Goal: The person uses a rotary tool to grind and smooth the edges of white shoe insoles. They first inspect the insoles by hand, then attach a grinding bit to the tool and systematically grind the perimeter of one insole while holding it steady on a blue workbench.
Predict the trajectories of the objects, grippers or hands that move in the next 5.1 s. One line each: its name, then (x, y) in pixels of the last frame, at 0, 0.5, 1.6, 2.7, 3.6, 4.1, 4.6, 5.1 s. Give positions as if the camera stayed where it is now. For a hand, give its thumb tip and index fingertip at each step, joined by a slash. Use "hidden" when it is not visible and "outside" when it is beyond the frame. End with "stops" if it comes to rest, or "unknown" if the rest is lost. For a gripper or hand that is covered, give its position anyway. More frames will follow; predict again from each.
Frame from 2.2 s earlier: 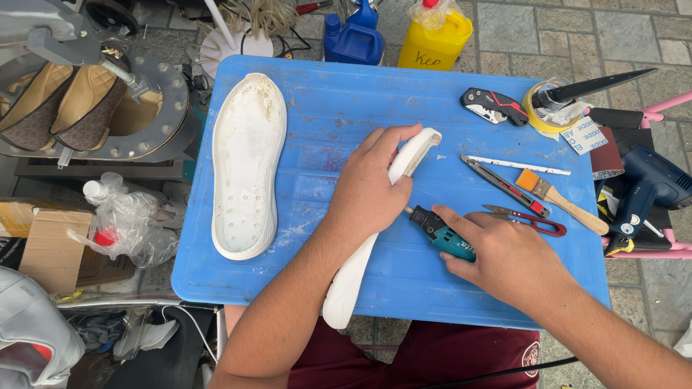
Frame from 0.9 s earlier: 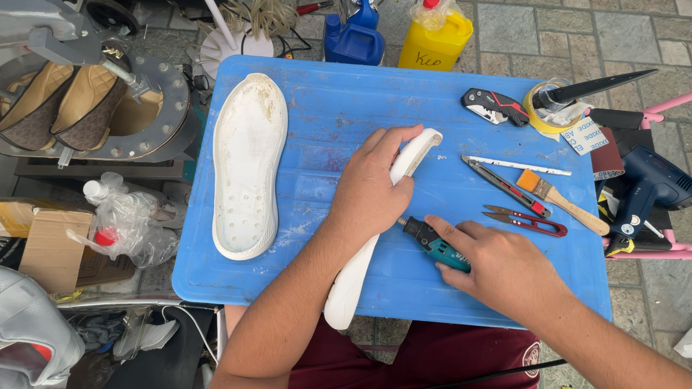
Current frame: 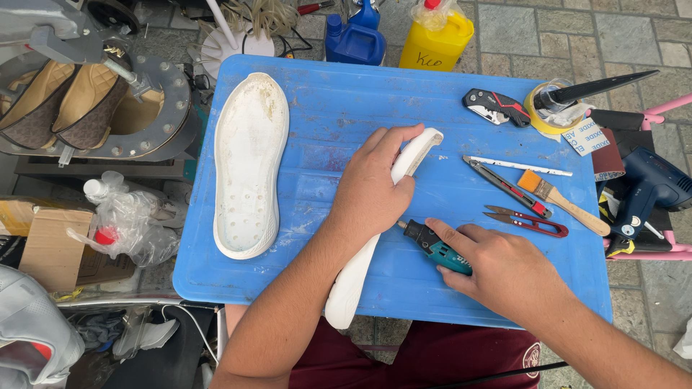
teal and black rotary tool: (457, 260) (458, 258) (456, 263) (449, 275) (457, 257) (452, 266) (453, 265) (451, 273)
right hand: (442, 274)/(428, 216) (441, 272)/(427, 215) (441, 276)/(426, 218) (436, 286)/(419, 230) (442, 274)/(426, 216) (436, 278)/(420, 224) stops

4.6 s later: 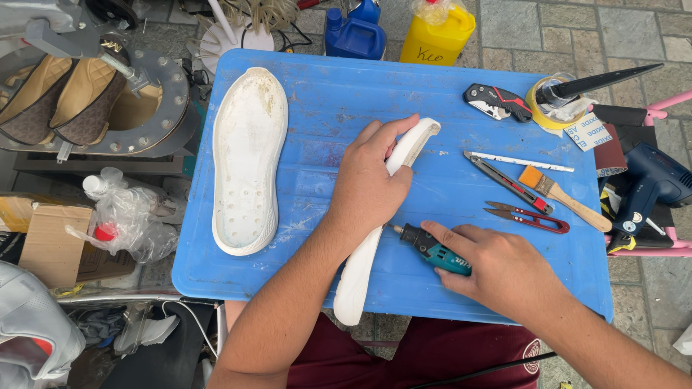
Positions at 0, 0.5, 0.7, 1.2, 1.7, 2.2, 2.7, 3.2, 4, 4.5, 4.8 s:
white shoe sole: (372, 220) (371, 221) (373, 219) (371, 221) (371, 220) (370, 220) (369, 220) (370, 222) (371, 207) (376, 201) (406, 192)
teal and black rotary tool: (454, 263) (453, 271) (456, 266) (451, 271) (452, 268) (452, 268) (451, 270) (452, 281) (489, 274) (499, 226) (502, 213)
left hand: (403, 172)/(418, 117) (402, 172)/(417, 117) (402, 171)/(418, 116) (402, 172)/(416, 118) (402, 171)/(416, 116) (401, 170)/(415, 115) (402, 170)/(414, 116) (401, 170)/(415, 117) (382, 155)/(392, 106) (374, 155)/(368, 120) (430, 214)/(427, 186)
right hand: (443, 277)/(422, 222) (440, 283)/(421, 227) (446, 282)/(423, 224) (441, 285)/(420, 228) (437, 284)/(420, 225) (439, 285)/(419, 226) (440, 287)/(419, 229) (442, 295)/(417, 237) (470, 298)/(454, 237) (507, 209)/(464, 180) (517, 187)/(474, 165)

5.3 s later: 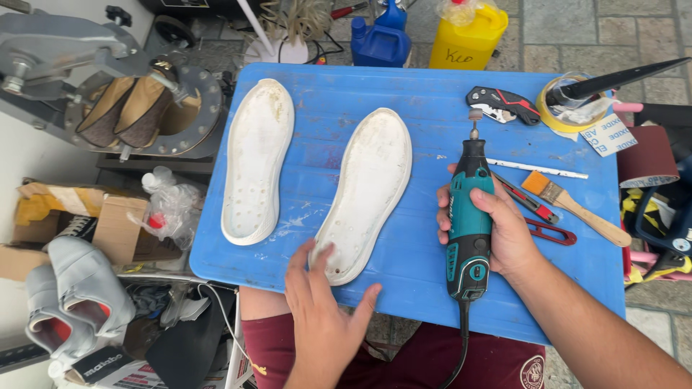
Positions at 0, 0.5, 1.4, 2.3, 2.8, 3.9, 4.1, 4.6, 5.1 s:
white shoe sole: (363, 194) (312, 229) (330, 236) (335, 243) stops
teal and black rotary tool: (470, 218) (479, 213) (462, 241) (435, 217) (437, 216) (435, 216) (433, 220) (437, 216) (433, 221)
left hand: (374, 289)/(332, 252) (256, 257)/(221, 202) (344, 148)/(371, 144) (354, 153)/(377, 147) stops
right hand: (475, 191)/(452, 167) (492, 184)/(465, 162) (442, 226)/(434, 194) (410, 238)/(396, 183) (412, 237)/(399, 182) (411, 237)/(394, 185) (411, 239)/(392, 185) (412, 235)/(397, 182) (411, 238)/(392, 185)

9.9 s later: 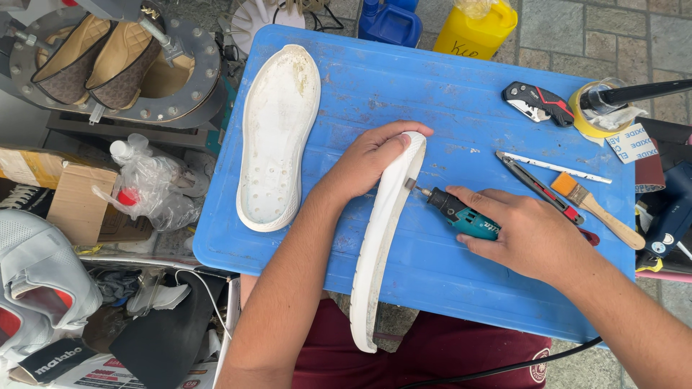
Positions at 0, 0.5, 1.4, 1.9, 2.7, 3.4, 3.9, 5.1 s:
white shoe sole: (377, 238) (378, 237) (378, 238) (377, 239) (380, 238) (379, 238) (377, 237) (409, 246)
teal and black rotary tool: (487, 228) (485, 230) (485, 230) (486, 230) (486, 228) (488, 229) (520, 231) (501, 219)
left hand: (408, 139)/(430, 134) (409, 138)/(431, 133) (408, 139)/(430, 134) (407, 139)/(431, 134) (408, 138)/(430, 134) (407, 139)/(429, 135) (398, 138)/(428, 132) (424, 213)/(424, 202)
right hand: (457, 243)/(443, 186) (456, 244)/(442, 187) (457, 244)/(443, 186) (457, 245)/(444, 188) (459, 243)/(443, 187) (458, 244)/(442, 186) (491, 248)/(484, 187) (506, 196)/(473, 168)

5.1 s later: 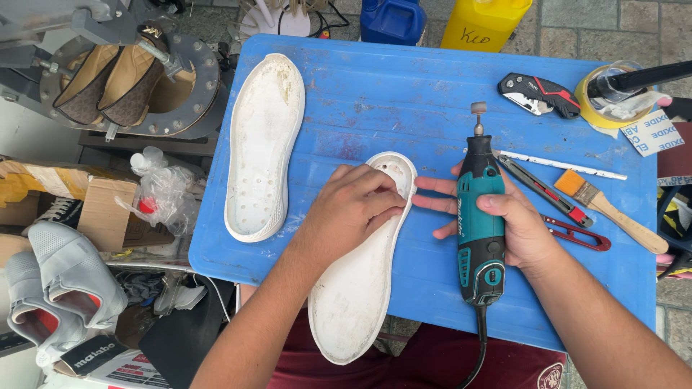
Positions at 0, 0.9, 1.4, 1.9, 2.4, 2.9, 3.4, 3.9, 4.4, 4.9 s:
white shoe sole: (362, 259) (384, 273) (411, 284) (411, 284) (411, 284) (379, 251) (351, 216) stops
teal and black rotary tool: (481, 221) (482, 227) (487, 216) (488, 242) (495, 224) (487, 242) (492, 266) (492, 263) (489, 264) (477, 262)
left hand: (401, 218)/(401, 206) (396, 212)/(397, 211) (421, 247)/(400, 248) (447, 148)/(446, 131) (504, 319)/(461, 221) (392, 297)/(388, 225) (441, 146)/(470, 138) (455, 153)/(483, 148) (456, 156)/(487, 149) (454, 145)/(460, 141)
right hand: (481, 198)/(454, 167) (477, 203)/(450, 172) (493, 181)/(467, 162) (484, 220)/(455, 187) (497, 200)/(472, 172) (488, 209)/(454, 187) (498, 239)/(452, 221) (500, 238)/(452, 223) (493, 239)/(449, 223) (466, 232)/(441, 218)

